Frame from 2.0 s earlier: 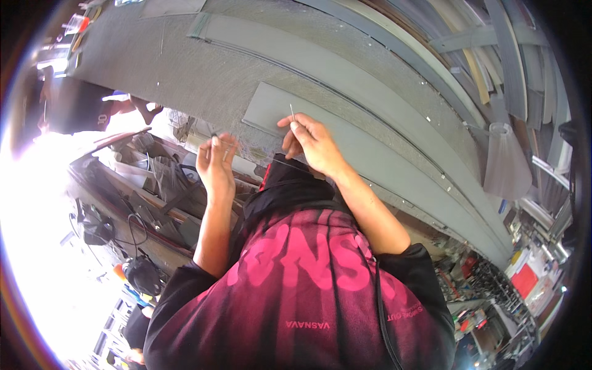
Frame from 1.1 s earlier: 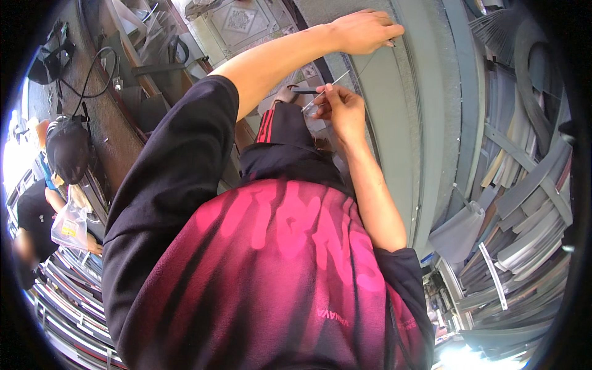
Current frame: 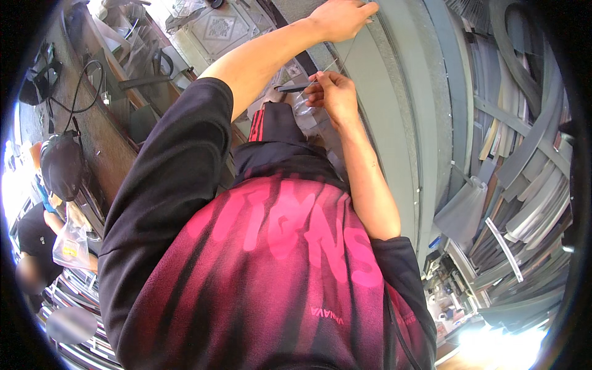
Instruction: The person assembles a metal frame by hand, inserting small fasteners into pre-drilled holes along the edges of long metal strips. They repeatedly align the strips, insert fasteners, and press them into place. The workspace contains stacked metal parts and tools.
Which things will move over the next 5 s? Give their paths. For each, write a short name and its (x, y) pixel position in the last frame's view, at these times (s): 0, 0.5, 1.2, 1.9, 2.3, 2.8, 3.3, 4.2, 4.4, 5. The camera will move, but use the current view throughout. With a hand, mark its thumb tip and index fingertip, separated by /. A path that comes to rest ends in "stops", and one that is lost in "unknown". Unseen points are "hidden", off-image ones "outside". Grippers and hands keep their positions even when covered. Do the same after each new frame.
long thin metal needle: (327, 68) (328, 64) (323, 63) (375, 73) (343, 74) (335, 74) (326, 70) stops
thin gray cord: (350, 51) (347, 48) (348, 48) (367, 61) (331, 64) (325, 64) stops
left hand: (369, 22)/(370, 11) (366, 22)/(365, 11) (365, 21)/(362, 13) (348, 70)/(352, 65) (332, 106)/(337, 99) (307, 79)/(306, 72) (311, 76)/(310, 67) (317, 69)/(316, 68) (316, 69)/(316, 68) (311, 72)/(312, 66)
right hand: (319, 71)/(310, 79) (322, 62)/(312, 69) (313, 65)/(307, 72) (390, 80)/(381, 76) (349, 88)/(337, 89) (347, 80)/(343, 90) (339, 70)/(336, 80) (337, 71)/(335, 79) (337, 73)/(336, 81) (334, 76)/(337, 83)

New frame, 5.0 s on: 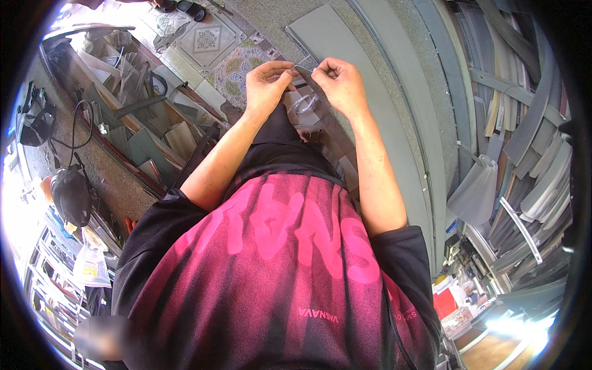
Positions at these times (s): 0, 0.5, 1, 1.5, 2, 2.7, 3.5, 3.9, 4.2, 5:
thin gray cord: (303, 59) (303, 60) (302, 62) (301, 64) (290, 76) (301, 100) (304, 62) (306, 66) (314, 70) (314, 76)
left hand: (290, 71)/(292, 65) (292, 69)/(294, 68) (290, 74)/(292, 67) (294, 73)/(293, 69) (284, 87)/(285, 86) (293, 109)/(295, 106) (300, 66)/(302, 71) (306, 65)/(301, 77) (310, 64)/(310, 72) (304, 68)/(305, 78)
right hand: (314, 72)/(319, 78) (312, 73)/(319, 78) (305, 74)/(312, 77) (301, 79)/(306, 78) (297, 73)/(305, 69) (302, 81)/(304, 88) (310, 68)/(313, 77) (314, 71)/(316, 76) (321, 75)/(321, 76) (336, 86)/(324, 73)

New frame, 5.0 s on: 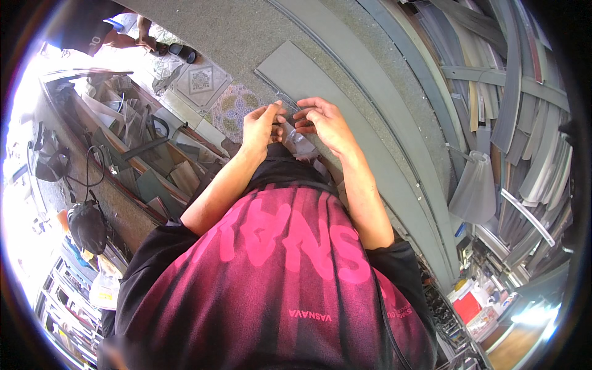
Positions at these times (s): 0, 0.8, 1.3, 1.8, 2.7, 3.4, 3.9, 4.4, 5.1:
long thin metal needle: (290, 105) hidden hidden hidden (297, 131) (310, 58) (313, 53) (309, 55) (429, 26)
thin gray cord: (289, 109) hidden hidden hidden (294, 129) hidden hidden (293, 73) (356, 48)
small gray fastener: hidden hidden hidden hidden (287, 117) (266, 88) (274, 80) (266, 91) (265, 94)
left hand: (279, 104)/(282, 112) (295, 128)/(296, 117) (313, 144)/(314, 139) (320, 161)/(319, 155) (287, 120)/(293, 130) (267, 93)/(269, 88) (269, 84)/(269, 79) (262, 97)/(260, 90) (262, 99)/(261, 94)
right hand: (309, 115)/(298, 105) (311, 113)/(307, 104) (314, 111)/(314, 106) (310, 129)/(315, 122) (303, 139)/(304, 148) (309, 57)/(314, 64) (313, 54)/(322, 56) (313, 48)/(316, 53) (431, 23)/(427, 17)

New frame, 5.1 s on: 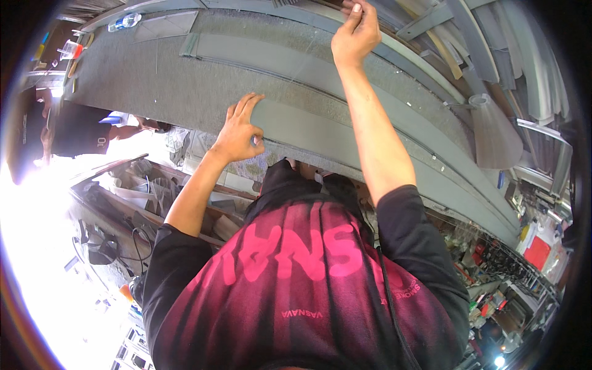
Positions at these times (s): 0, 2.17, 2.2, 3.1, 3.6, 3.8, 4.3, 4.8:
thin gray cord: (303, 67) hidden hidden (459, 183) (471, 207) (473, 212) stops
small gray fastener: (256, 140) (426, 161) (425, 159) (439, 166) (467, 201) (470, 206) stops
left hand: (256, 144)/(253, 141) (426, 163)/(426, 155) (425, 162)/(425, 154) (440, 167)/(439, 163) (467, 203)/(466, 198) (470, 209)/(470, 202) stops
right hand: (350, 4)/(345, 1) (485, 173)/(484, 176) (485, 170)/(483, 173) (477, 198)/(473, 199) (476, 212)/(473, 215) (477, 216)/(474, 220) (479, 217)/(475, 222) (483, 218)/(476, 221)

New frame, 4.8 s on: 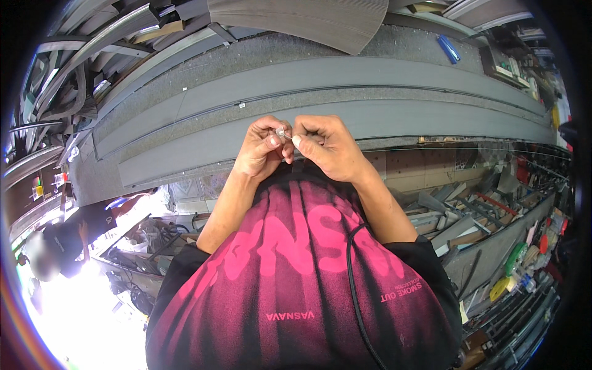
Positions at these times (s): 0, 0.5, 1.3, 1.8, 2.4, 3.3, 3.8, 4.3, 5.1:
left hand: (273, 139)/(279, 130) (280, 143)/(283, 132) (277, 139)/(280, 132) (279, 140)/(282, 131) (278, 141)/(284, 133) (283, 148)/(283, 133) (273, 143)/(282, 136) (265, 146)/(282, 143) (274, 141)/(288, 137)
right hand: (292, 138)/(302, 149) (289, 140)/(300, 149) (294, 142)/(302, 142) (291, 152)/(300, 146) (293, 152)/(302, 146) (292, 149)/(300, 148) (292, 149)/(300, 148) (291, 155)/(302, 155) (297, 153)/(306, 152)

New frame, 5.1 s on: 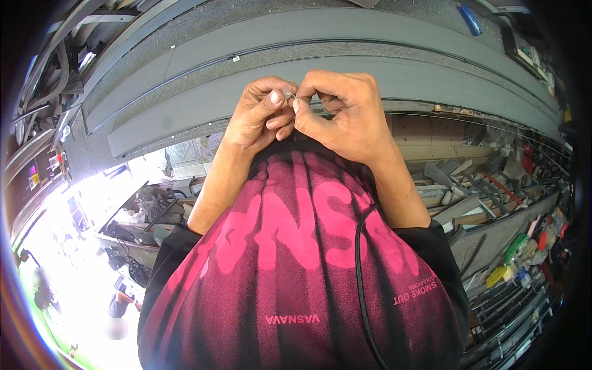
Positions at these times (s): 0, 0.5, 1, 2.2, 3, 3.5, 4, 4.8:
thin gray cord: (293, 96) (294, 96) (245, 62) hidden (272, 105) (272, 99) (276, 99) (282, 100)
small gray fastener: (287, 93) (289, 92) (235, 84) hidden (229, 98) (233, 95) (240, 95) (245, 96)
left hand: (269, 94)/(287, 90) (272, 92)/(288, 88) (224, 86)/(237, 86) (217, 105)/(226, 95) (219, 107)/(226, 92) (221, 103)/(228, 93) (229, 101)/(241, 92) (232, 99)/(247, 92)
right hand: (298, 107)/(309, 106) (299, 108)/(311, 105) (257, 43)/(266, 38) (270, 69)/(276, 68) (298, 107)/(299, 104) (305, 107)/(307, 104) (315, 107)/(316, 103) (317, 111)/(319, 106)

